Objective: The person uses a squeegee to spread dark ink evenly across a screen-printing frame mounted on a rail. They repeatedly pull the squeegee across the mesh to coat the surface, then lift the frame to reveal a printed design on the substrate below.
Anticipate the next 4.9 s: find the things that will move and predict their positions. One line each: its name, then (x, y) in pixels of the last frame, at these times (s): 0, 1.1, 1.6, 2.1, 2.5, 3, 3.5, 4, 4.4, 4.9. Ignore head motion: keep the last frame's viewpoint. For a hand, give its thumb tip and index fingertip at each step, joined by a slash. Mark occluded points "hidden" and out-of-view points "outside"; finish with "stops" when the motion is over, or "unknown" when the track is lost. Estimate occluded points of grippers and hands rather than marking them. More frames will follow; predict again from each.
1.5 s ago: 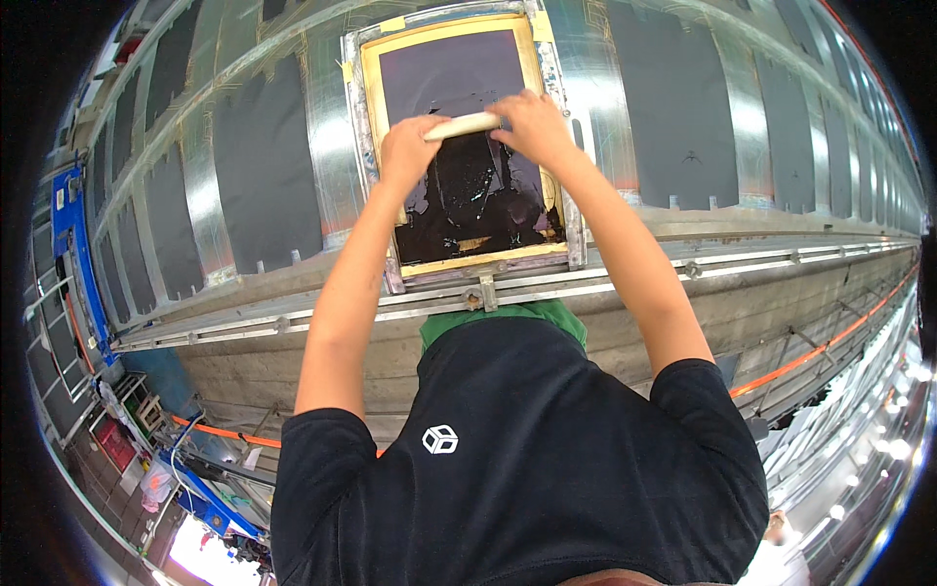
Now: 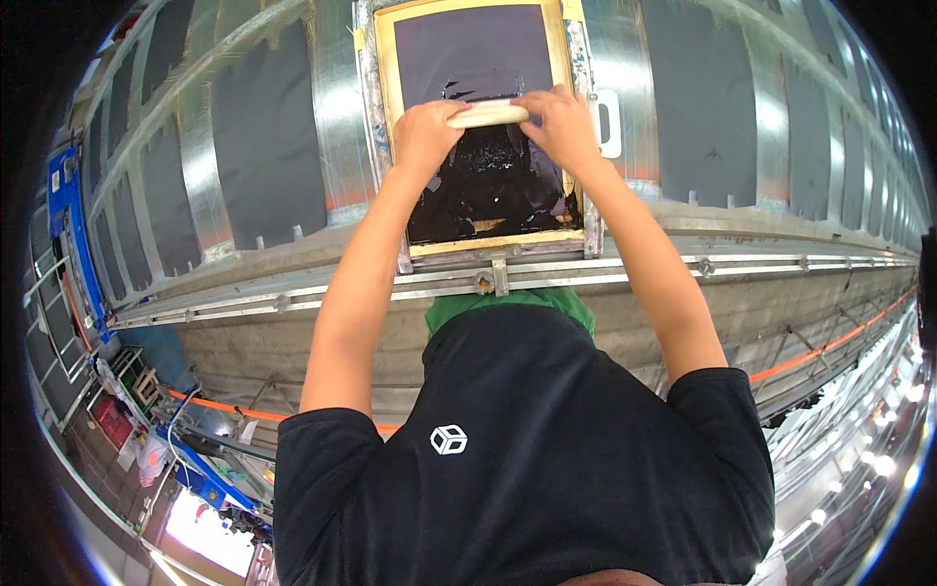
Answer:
wooden squeegee: (488, 116) (446, 241) (282, 221) (293, 190) (296, 188) (280, 151) (297, 225) (298, 194) (303, 232) (292, 263)
screen-printing frame with yellow border: (483, 123) (430, 119) (289, 159) (284, 163) (284, 163) (284, 163) (284, 163) (284, 163) (284, 163) (263, 163)
left hand: (461, 123)/(467, 107) (424, 254)/(432, 230) (280, 241)/(275, 228) (277, 204)/(284, 188) (281, 201)/(284, 182) (270, 167)/(271, 150) (285, 234)/(285, 215) (282, 203)/(287, 187) (296, 249)/(293, 228) (281, 275)/(280, 255)
right hand: (526, 125)/(516, 105) (561, 64)/(562, 60) (374, 105)/(379, 98) (340, 122)/(354, 95) (322, 196)/(309, 175) (307, 152)/(296, 139) (323, 229)/(308, 211) (322, 201)/(311, 185) (375, 148)/(394, 122) (337, 94)/(350, 86)

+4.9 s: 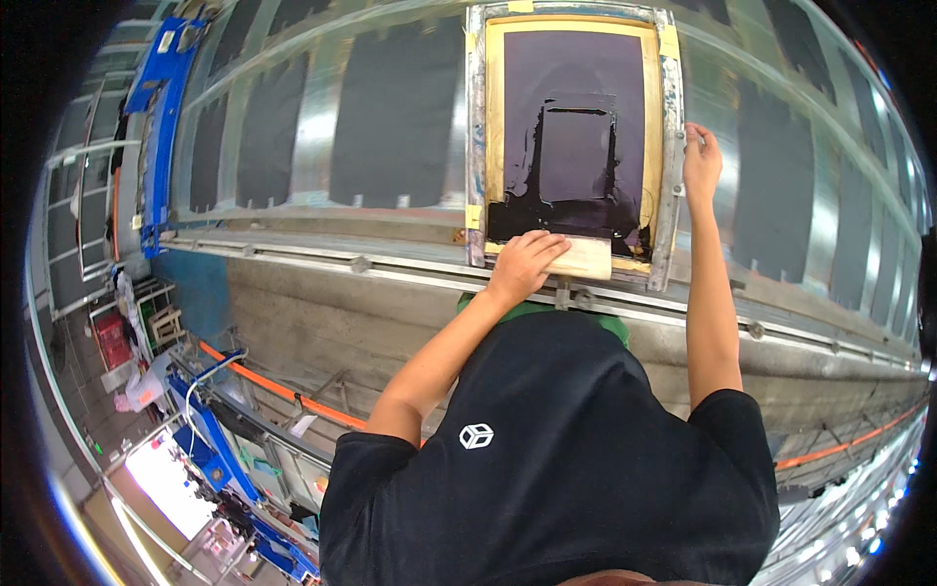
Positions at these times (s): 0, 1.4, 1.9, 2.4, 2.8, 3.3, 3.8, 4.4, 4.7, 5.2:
wooden squeegee: (572, 256) (406, 179) (406, 134) (402, 179) (412, 122) (404, 225) (406, 243) (266, 208) (281, 208) (285, 150)
screen-printing frame with yellow border: (571, 138) (399, 139) (399, 139) (399, 139) (399, 139) (399, 139) (417, 141) (296, 146) (289, 153) (276, 156)
left hand: (541, 265)/(564, 243) (387, 185)/(397, 169) (388, 142)/(396, 130) (383, 191)/(391, 174) (394, 125)/(401, 115) (385, 227)/(393, 213) (387, 245)/(399, 229) (263, 222)/(263, 214) (269, 218)/(275, 207) (273, 161)/(278, 150)
right hand: (685, 127)/(685, 125) (428, 190)/(423, 172) (431, 146)/(424, 130) (425, 193)/(416, 171) (436, 133)/(432, 118) (429, 234)/(431, 211) (513, 107)/(520, 103) (352, 121)/(360, 118) (340, 125)/(348, 122) (288, 143)/(294, 122)

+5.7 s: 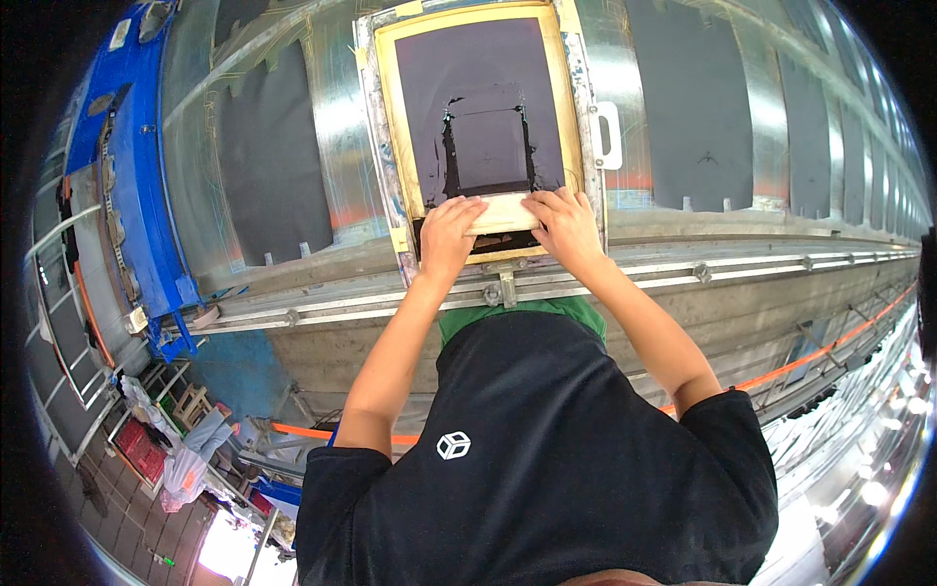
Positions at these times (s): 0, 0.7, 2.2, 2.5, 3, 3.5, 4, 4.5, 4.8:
wooden squeegee: (502, 212) (499, 217) (500, 248) (329, 249) (319, 243) (284, 170) (304, 237) (302, 228) (295, 229)
screen-printing frame with yellow border: (482, 129) (482, 129) (478, 122) (332, 158) (307, 174) (295, 180) stops
left hand: (466, 224)/(482, 201) (465, 227)/(480, 205) (475, 261)/(489, 240) (324, 264)/(317, 247) (302, 257)/(306, 237) (277, 184)/(279, 169) (291, 244)/(292, 227) (289, 236)/(292, 221) (283, 238)/(285, 220)
right hand: (537, 222)/(525, 198) (534, 229)/(523, 203) (601, 73)/(601, 69) (429, 101)/(434, 95) (376, 122)/(381, 116) (304, 171)/(299, 148) (327, 244)/(314, 224) (325, 237)/(312, 219) (321, 235)/(306, 218)

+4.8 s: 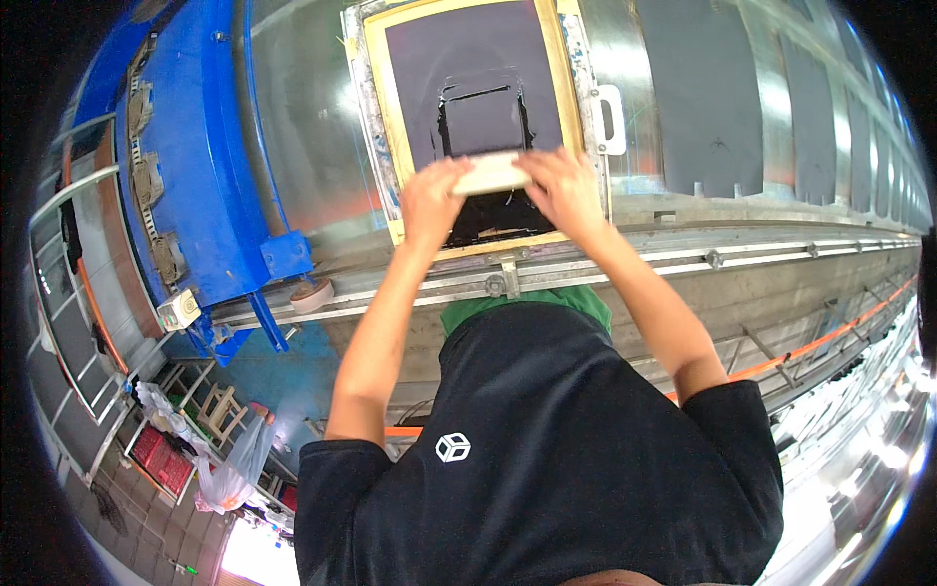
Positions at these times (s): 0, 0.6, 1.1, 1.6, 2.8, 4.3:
wooden squeegee: (489, 173) (488, 157) (490, 233) (464, 243) (446, 266) (433, 245)
left hand: (457, 186)/(470, 162) (460, 166)/(468, 145) (460, 253)/(474, 223) (445, 257)/(455, 226) (439, 267)/(440, 240) (431, 252)/(436, 221)
right hand: (532, 184)/(519, 161) (526, 168)/(517, 146) (581, 229)/(590, 202) (664, 223)/(672, 227) (656, 239)/(665, 238) (661, 221)/(668, 228)

